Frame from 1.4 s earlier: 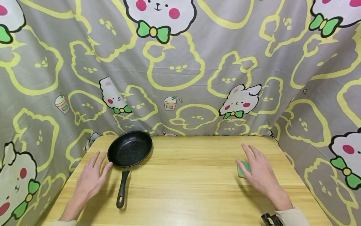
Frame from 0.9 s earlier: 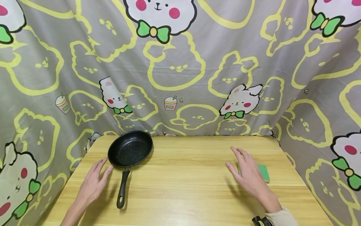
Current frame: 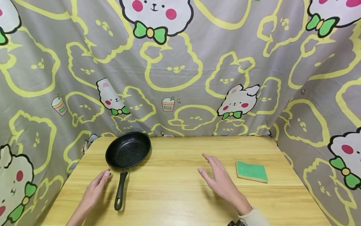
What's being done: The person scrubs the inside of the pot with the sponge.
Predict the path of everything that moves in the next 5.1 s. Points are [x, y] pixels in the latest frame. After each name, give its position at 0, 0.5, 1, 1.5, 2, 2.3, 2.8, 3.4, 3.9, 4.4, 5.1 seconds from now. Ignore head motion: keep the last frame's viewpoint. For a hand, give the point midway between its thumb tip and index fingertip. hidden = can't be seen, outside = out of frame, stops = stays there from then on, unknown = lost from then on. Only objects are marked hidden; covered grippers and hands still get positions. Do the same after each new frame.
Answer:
black frying pan: [128, 152] [128, 152] [128, 152] [128, 152] [128, 152] [128, 152] [128, 152] [128, 152] [130, 153] [136, 152] [150, 152]
left hand: [106, 172] [108, 174] [112, 174] [116, 177] [120, 178] [120, 178] [121, 179] [122, 178] [123, 179] [130, 180] [146, 180]
right hand: [201, 163] [178, 170] [163, 175] [148, 185] [133, 196] [126, 199] [118, 200] [116, 200] [118, 202] [125, 203] [140, 204]

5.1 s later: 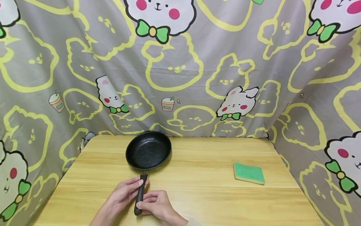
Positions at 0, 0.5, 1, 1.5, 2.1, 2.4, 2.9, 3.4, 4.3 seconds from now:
black frying pan: [148, 152] [156, 153] [166, 153] [176, 153] [185, 154] stops
left hand: [143, 180] [152, 182] [165, 182] [175, 183] [185, 184] [186, 184] [187, 184] [187, 186] [189, 191]
right hand: [137, 204] [147, 207] [162, 206] [173, 207] [182, 208] [185, 208] [186, 207] [193, 202] [222, 176]

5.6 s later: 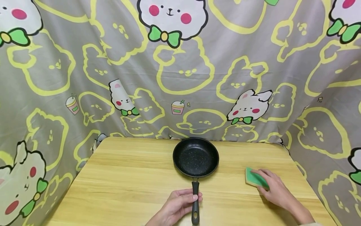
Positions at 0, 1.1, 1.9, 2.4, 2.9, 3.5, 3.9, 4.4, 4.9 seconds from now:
green and yellow sponge: [257, 179] [252, 174] [239, 167] [225, 162] [210, 159] [204, 158] [203, 162] [203, 164] [199, 168]
right hand: [255, 181] [250, 175] [237, 169] [224, 163] [210, 160] [204, 161] [203, 164] [204, 166] [201, 170]

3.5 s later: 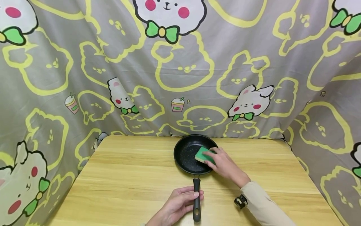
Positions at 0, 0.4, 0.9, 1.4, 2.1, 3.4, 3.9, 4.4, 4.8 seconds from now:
green and yellow sponge: [205, 156] [204, 159] [203, 162] [200, 166] [195, 168] [185, 162] [183, 159] [181, 155] [180, 152]
right hand: [204, 158] [204, 162] [205, 164] [201, 168] [195, 168] [183, 165] [180, 160] [179, 157] [177, 155]

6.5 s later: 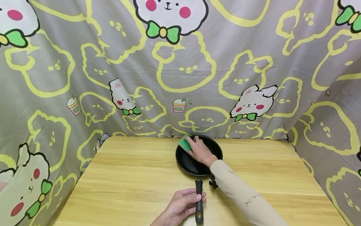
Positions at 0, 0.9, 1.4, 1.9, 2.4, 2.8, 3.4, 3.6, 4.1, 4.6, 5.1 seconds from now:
green and yellow sponge: [186, 145] [190, 142] [194, 141] [197, 142] [200, 142] [201, 142] [204, 144] [205, 145] [207, 146] [208, 148] [209, 151]
right hand: [186, 145] [190, 144] [194, 144] [198, 145] [201, 145] [203, 145] [205, 149] [206, 150] [209, 151] [211, 153] [211, 157]

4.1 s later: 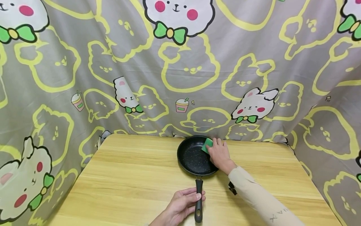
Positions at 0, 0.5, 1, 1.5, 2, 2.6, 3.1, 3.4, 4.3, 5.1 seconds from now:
green and yellow sponge: [208, 146] [209, 148] [210, 151] [209, 155] [208, 159] [207, 162] [207, 164] [205, 164] [199, 167] [194, 167]
right hand: [209, 151] [211, 153] [211, 157] [211, 161] [211, 163] [210, 166] [208, 167] [207, 167] [199, 169] [193, 167]

